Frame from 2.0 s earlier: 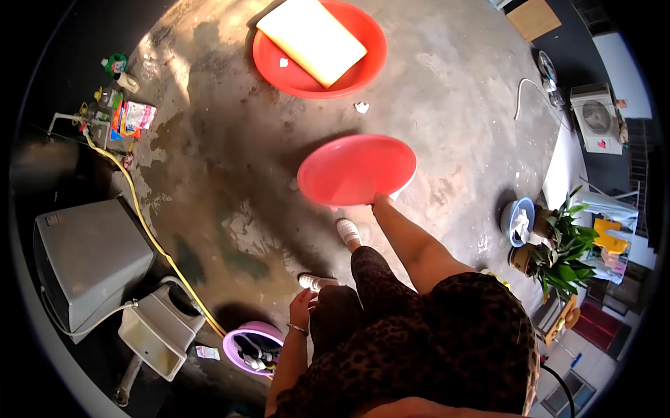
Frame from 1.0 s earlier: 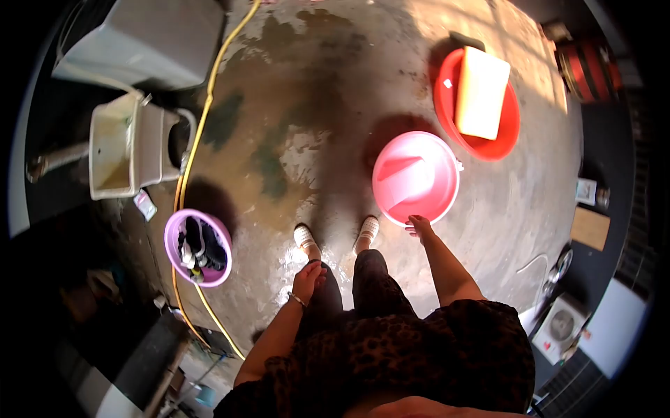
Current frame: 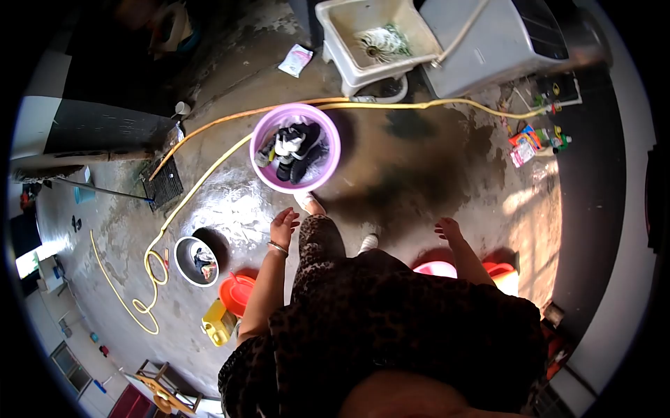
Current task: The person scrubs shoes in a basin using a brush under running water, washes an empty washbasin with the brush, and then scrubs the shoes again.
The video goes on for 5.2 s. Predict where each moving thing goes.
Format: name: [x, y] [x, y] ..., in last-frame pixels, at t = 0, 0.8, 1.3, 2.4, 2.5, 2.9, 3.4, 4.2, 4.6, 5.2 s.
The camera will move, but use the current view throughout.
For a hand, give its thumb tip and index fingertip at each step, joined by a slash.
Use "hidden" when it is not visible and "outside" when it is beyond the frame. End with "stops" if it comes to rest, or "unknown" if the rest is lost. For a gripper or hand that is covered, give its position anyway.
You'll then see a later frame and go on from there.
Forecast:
purple basin of shoes: [295, 148] [295, 148] [297, 149] [314, 97] [326, 82] [377, 39] [387, 37] [387, 44] [386, 35] [386, 35]
white shoe with black strap: [285, 141] [285, 141] [288, 145] [303, 79] [317, 60] [373, 12] [386, 7] outside outside outside
white shoe with black strap: [299, 138] [299, 138] [302, 140] [325, 74] [339, 57] [394, 12] [403, 6] outside outside outside
left hand: [292, 213]/[293, 209] [262, 178]/[260, 189] [258, 178]/[266, 180] [225, 116]/[246, 114] [234, 95]/[257, 94] [296, 28]/[312, 32] [323, 9]/[335, 14] [326, 20]/[333, 25] [358, 6]/[351, 4] [398, 5]/outside
right hand: [439, 219]/[437, 221] [328, 123]/[337, 121] [327, 116]/[329, 124] [382, 65]/[371, 67] [398, 53]/[386, 56] [444, 16]/[434, 20] [447, 13]/[438, 18] outside outside [397, 2]/[399, 6]

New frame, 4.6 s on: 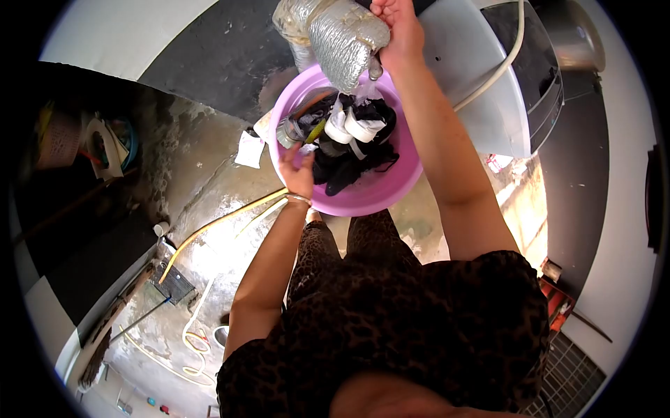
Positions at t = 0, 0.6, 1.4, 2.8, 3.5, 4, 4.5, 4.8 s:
white shoe with black strap: [339, 119] [354, 118] [351, 132] [354, 127] [372, 131] [373, 133] [363, 129] [361, 129]
white shoe with black strap: [366, 118] [379, 109] [373, 116] [376, 118] [387, 125] [392, 126] [395, 107] [385, 105]
metal faucet lever: [379, 18] [375, 37] stops
left hand: [309, 154]/[297, 145] [362, 125]/[341, 113] [346, 146]/[330, 136] [364, 147]/[346, 129] [367, 147]/[347, 137] [364, 157]/[348, 142] [362, 160]/[349, 138] [363, 155]/[349, 134]
right hand: outside/[375, 2] [356, 100]/[358, 99] [351, 95]/[344, 98] [358, 107]/[359, 105] [378, 118]/[390, 107] [393, 125]/[389, 109] [365, 141]/[359, 122] [357, 132]/[352, 116]

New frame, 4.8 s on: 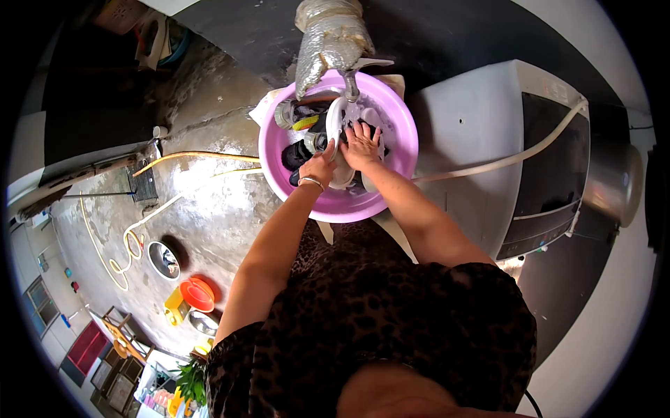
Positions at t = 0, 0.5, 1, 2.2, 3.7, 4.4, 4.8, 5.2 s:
white shoe with black strap: [337, 141] [335, 143] [343, 161] stops
white shoe with black strap: [370, 132] [368, 137] [382, 166] stops
left hand: [333, 166]/[333, 141] [321, 170]/[312, 156] [229, 264]/[224, 257] [215, 311]/[219, 308] [134, 295]/[137, 294] [112, 276]/[114, 275] [124, 256]/[128, 255] [132, 241]/[136, 243]
right hand: [343, 145]/[348, 129] [333, 152]/[342, 130] [398, 111]/[408, 94] [193, 117]/[192, 94] [81, 242]/[81, 239] [85, 228]/[86, 225] [102, 251]/[104, 251] [109, 244]/[112, 245]

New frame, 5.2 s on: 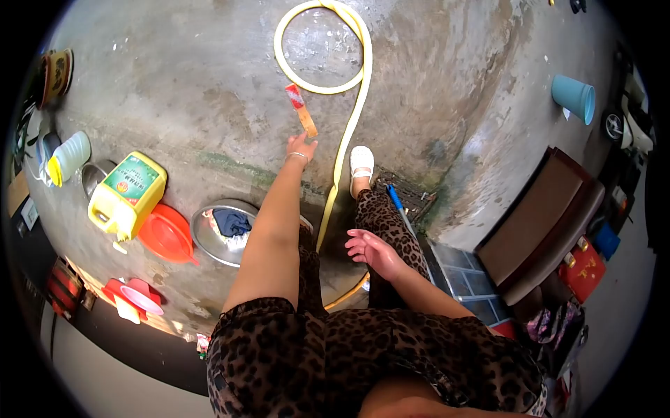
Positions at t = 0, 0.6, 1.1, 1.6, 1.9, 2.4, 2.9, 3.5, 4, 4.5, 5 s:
wooden brush with red bristles: [301, 111] [301, 104] [299, 129] [319, 367] [320, 344] [292, 334] [163, 384] [138, 360] [195, 387] [177, 374] [222, 390]
left hand: [316, 143]/[305, 132] [329, 123]/[312, 119] [311, 144]/[308, 136] [329, 378]/[334, 366] [251, 400]/[240, 386] [225, 395]/[218, 388] [243, 416]/[241, 413] [252, 412]/[252, 409] outside/[288, 417] outside [301, 417]/[300, 416]
right hand: [367, 235]/[352, 234] [375, 219]/[357, 217] [359, 220]/[344, 223] [304, 380]/[285, 344] [291, 348]/[291, 334] [289, 335]/[305, 339] [177, 393]/[179, 393] [148, 368]/[148, 367] [201, 392]/[200, 391] [182, 379]/[182, 379] [227, 394]/[226, 394]

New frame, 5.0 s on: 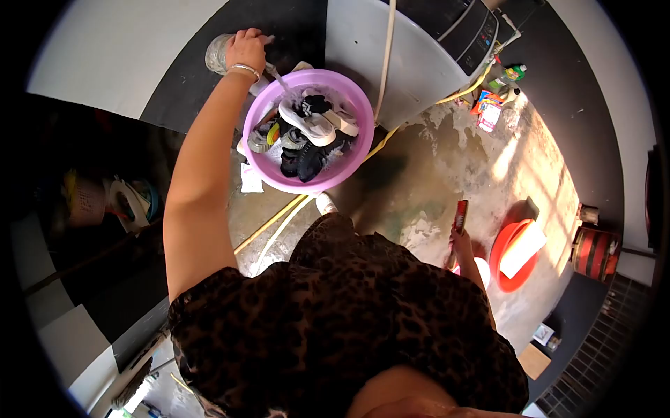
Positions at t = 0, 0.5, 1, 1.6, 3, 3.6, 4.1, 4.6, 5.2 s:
wooden brush with red bristles: [456, 230] [404, 137] [304, 99] [326, 112] [301, 94] [311, 92] [311, 96] [290, 101] [317, 102]
white shoe with black strap: [307, 122] [307, 122] [304, 120] [302, 150] [280, 144] stops
white shoe with black strap: [336, 116] [336, 116] [336, 116] [336, 116] [308, 133] [304, 138] [304, 132] [308, 138] [310, 137]
metal faucet lever: [265, 40] [262, 59] stops
left hand: [260, 50]/[267, 41] [287, 122]/[282, 107] [321, 130]/[300, 135] [308, 178]/[300, 169] [300, 136]/[300, 136] [295, 143]/[291, 141] [299, 124]/[281, 132] [294, 125]/[284, 139] [292, 126]/[287, 139]
right hand: [452, 229]/[452, 230] [398, 138]/[401, 138] [314, 106]/[310, 92] [332, 118]/[331, 109] [305, 98]/[303, 90] [315, 93]/[314, 82] [317, 102]/[315, 93] [305, 113]/[293, 100] [318, 105]/[319, 94]

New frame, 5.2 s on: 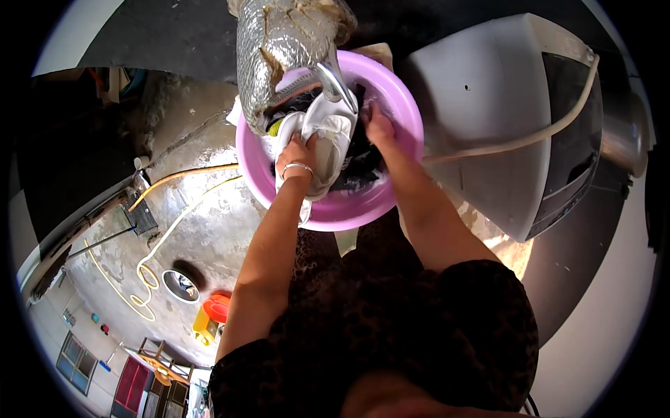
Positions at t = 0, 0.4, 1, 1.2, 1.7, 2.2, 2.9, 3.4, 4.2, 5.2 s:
wooden brush with red bristles: [365, 108] [324, 128] [369, 89] [364, 108] [332, 91] [368, 101] [331, 95] [365, 111] [367, 116] [344, 173]
white shoe with black strap: [328, 144] [325, 148] [327, 140] [327, 141] [326, 143] [329, 141] [336, 147] [336, 147] [326, 165] [326, 196]
left hand: [315, 136]/[299, 142] [313, 138]/[296, 143] [315, 135]/[297, 137] [315, 136]/[297, 139] [315, 141]/[299, 140] [314, 142]/[299, 140] [322, 155]/[311, 143] [326, 167]/[314, 157] [309, 142]/[302, 134] [320, 209]/[317, 193]
right hand: [364, 114]/[375, 101] [336, 144]/[337, 117] [364, 105]/[380, 89] [361, 112]/[370, 99] [339, 108]/[340, 86] [366, 115]/[376, 98] [338, 108]/[339, 88] [349, 92]/[353, 83] [364, 113]/[366, 101] [356, 202]/[361, 165]

